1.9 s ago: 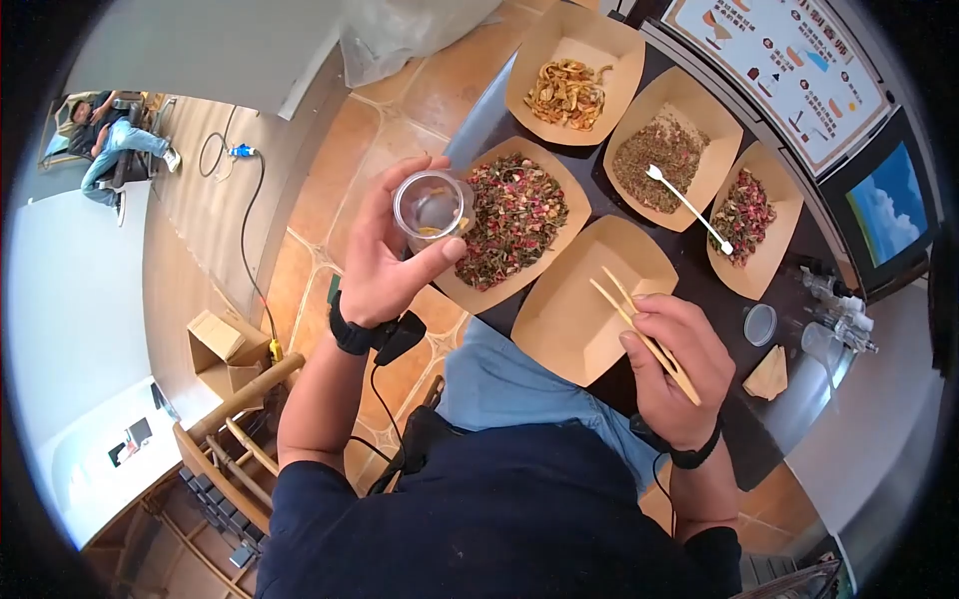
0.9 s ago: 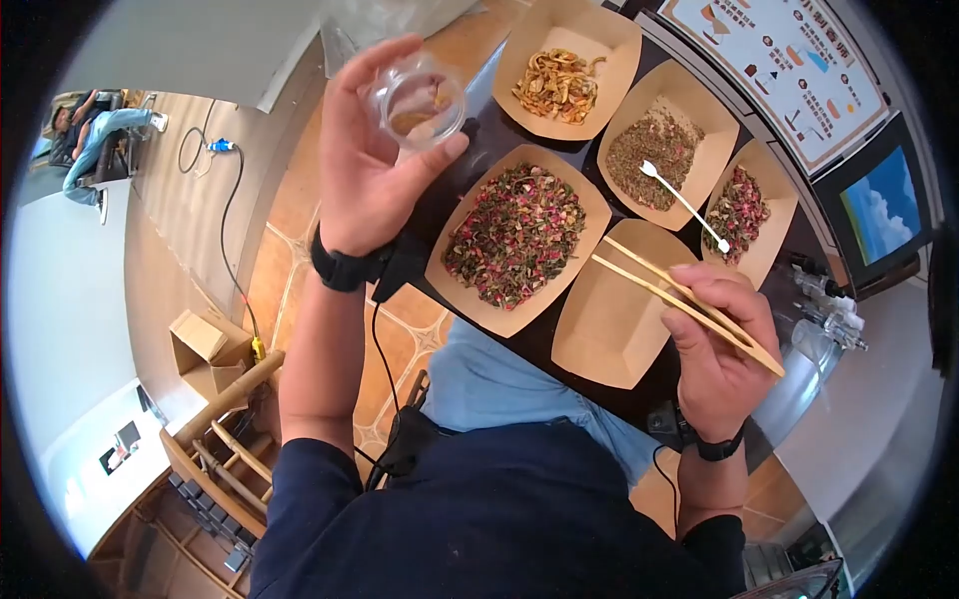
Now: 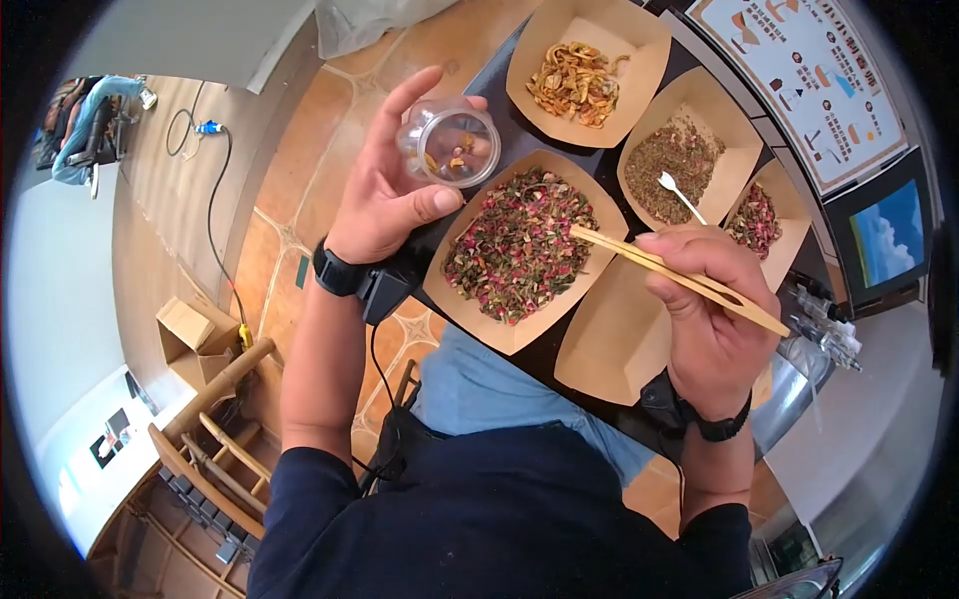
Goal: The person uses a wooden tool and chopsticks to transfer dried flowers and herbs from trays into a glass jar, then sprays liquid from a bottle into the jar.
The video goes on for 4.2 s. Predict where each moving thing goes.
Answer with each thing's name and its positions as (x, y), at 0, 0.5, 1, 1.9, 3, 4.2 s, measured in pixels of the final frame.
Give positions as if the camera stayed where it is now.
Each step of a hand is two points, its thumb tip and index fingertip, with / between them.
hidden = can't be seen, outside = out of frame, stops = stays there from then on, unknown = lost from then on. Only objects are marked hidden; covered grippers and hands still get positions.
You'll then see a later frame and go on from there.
small clear ribbed jar: (448, 144) (464, 153) (468, 163) (469, 162) (467, 165) (478, 181)
wooden tongs: (682, 279) (645, 270) (636, 291) (656, 287) (646, 289) (611, 203)
left hand: (463, 200)/(436, 74) (473, 215)/(455, 84) (474, 234)/(461, 94) (470, 236)/(462, 93) (468, 239)/(465, 96) (463, 269)/(483, 115)
right hand: (645, 277)/(664, 250) (608, 267)/(623, 246) (594, 293)/(611, 270) (619, 294)/(645, 271) (613, 298)/(636, 280) (654, 216)/(667, 179)

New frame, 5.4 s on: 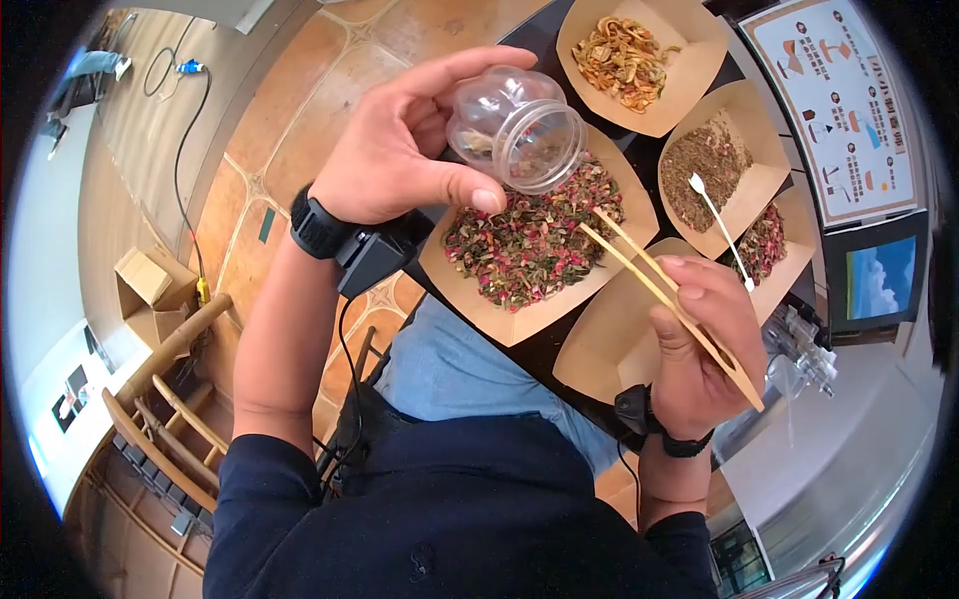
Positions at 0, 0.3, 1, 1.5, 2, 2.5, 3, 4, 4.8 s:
wooden tongs: (673, 307) (632, 317) (631, 346) (653, 322) (591, 346) (585, 352) (639, 326) (642, 328) (658, 321)
right hand: (646, 306)/(677, 294) (600, 321)/(630, 295) (597, 349)/(622, 327) (621, 323)/(650, 301) (574, 354)/(591, 334) (561, 356)/(579, 331) (619, 325)/(646, 299) (626, 337)/(649, 314) (639, 327)/(661, 310)

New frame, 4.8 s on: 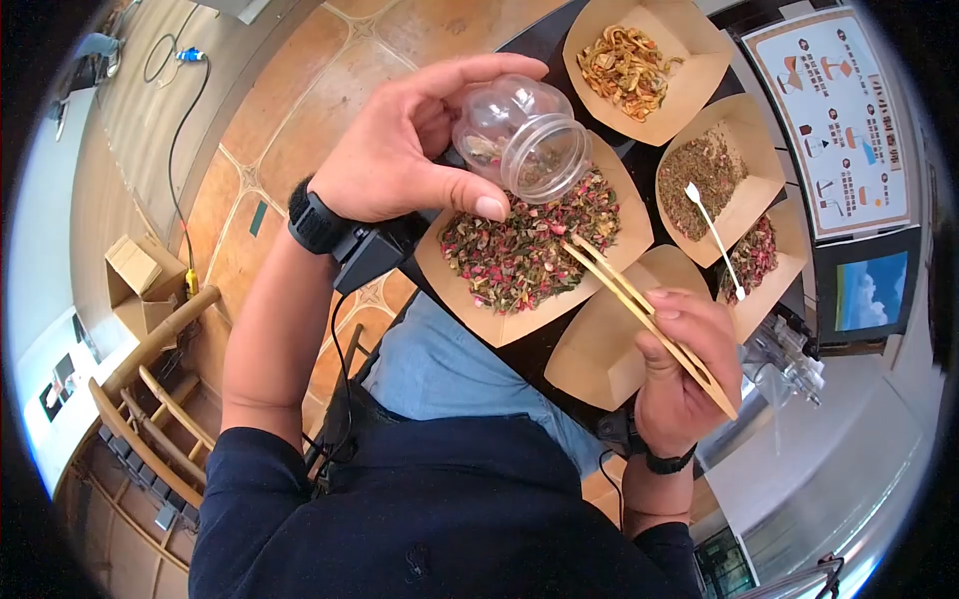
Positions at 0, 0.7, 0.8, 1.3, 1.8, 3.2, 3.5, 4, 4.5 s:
wooden tongs: (652, 325) (658, 318) (669, 312) (650, 316) (645, 320) (650, 327) (643, 311) (644, 324) (643, 324)
right hand: (633, 331)/(655, 314) (632, 324)/(657, 312) (653, 321)/(676, 310) (628, 323)/(653, 305) (617, 325)/(644, 309) (626, 334)/(652, 322) (620, 317)/(645, 299) (626, 330)/(649, 315) (621, 331)/(645, 317)

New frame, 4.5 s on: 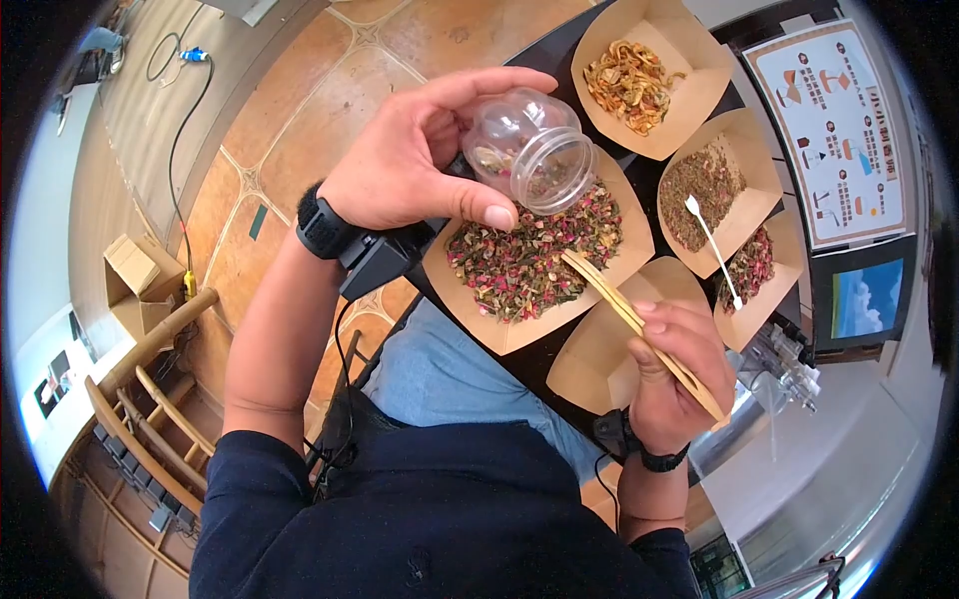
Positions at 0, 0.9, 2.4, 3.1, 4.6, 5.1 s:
wooden tongs: (644, 332) (664, 291) (667, 324) (652, 325) (585, 373) (659, 361)
right hand: (623, 339)/(647, 326) (643, 337)/(687, 302) (646, 330)/(672, 317) (625, 328)/(652, 309) (566, 387)/(586, 369) (639, 362)/(673, 347)

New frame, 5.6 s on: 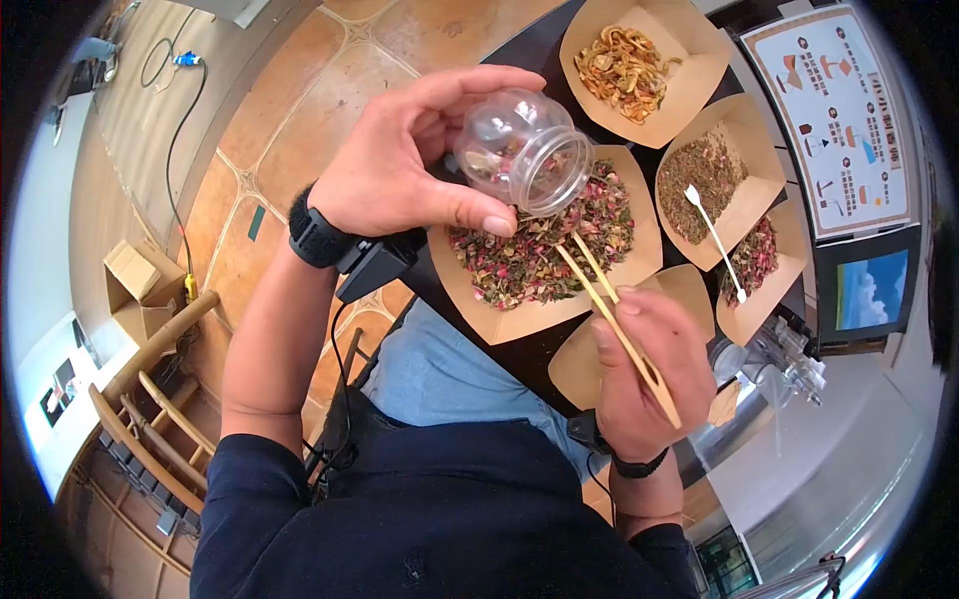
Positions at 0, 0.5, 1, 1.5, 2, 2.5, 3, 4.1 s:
small clear ribbed jar: (521, 151) (522, 146) (516, 131) (483, 94) (494, 141) (519, 236) (527, 267) (516, 226)
wooden tongs: (620, 328) (614, 354) (635, 335) (705, 351) (632, 361) (616, 368) (624, 376) (650, 386)
left hand: (510, 245)/(530, 79) (514, 232)/(525, 73) (511, 199)/(517, 63) (440, 122)/(502, 56) (449, 161)/(510, 103) (510, 311)/(533, 154) (524, 369)/(529, 157) (510, 310)/(516, 140)
right hand: (597, 324)/(617, 309) (585, 373)/(614, 353) (617, 341)/(644, 316) (723, 394)/(743, 343) (615, 371)/(642, 355) (603, 368)/(628, 349) (603, 374)/(629, 355) (630, 389)/(656, 369)

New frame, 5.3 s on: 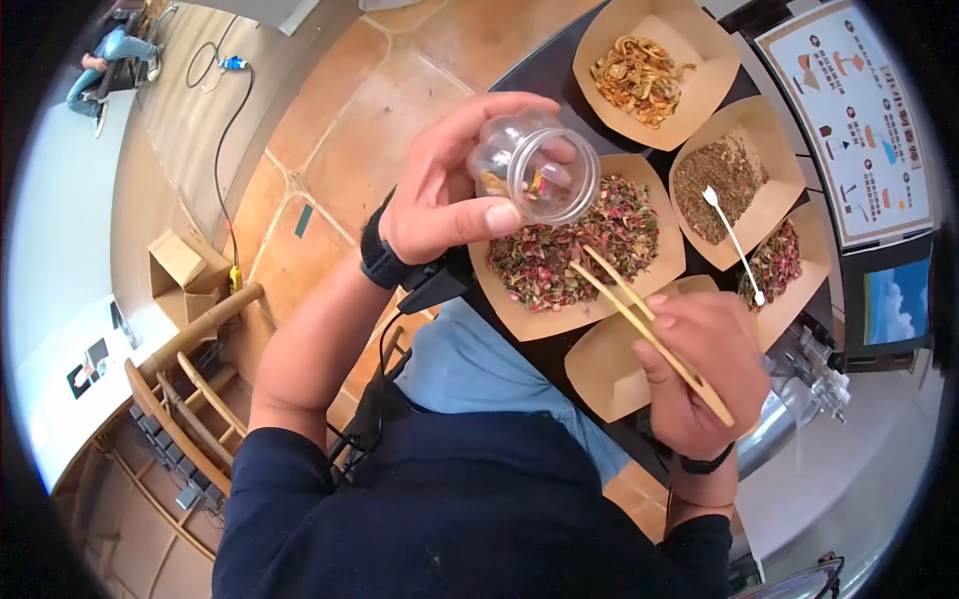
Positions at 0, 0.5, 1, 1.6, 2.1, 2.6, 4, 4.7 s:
small clear ribbed jar: (533, 166) (536, 170) (535, 166) (540, 174) (550, 184) (537, 167) (528, 180) (548, 196)
wooden tongs: (655, 335) (650, 345) (625, 326) (683, 327) (729, 304) (727, 328) (736, 316) (738, 283)
left hand: (521, 217)/(548, 102) (524, 226)/(541, 100) (526, 224)/(541, 100) (531, 232)/(547, 103) (539, 252)/(549, 105) (532, 224)/(526, 103) (514, 230)/(517, 117) (537, 253)/(532, 126)
right hand: (631, 344)/(659, 326) (623, 350)/(648, 332) (601, 329)/(626, 310) (662, 340)/(690, 324) (731, 331)/(757, 306) (706, 336)/(732, 317) (718, 324)/(733, 307) (740, 300)/(752, 266)

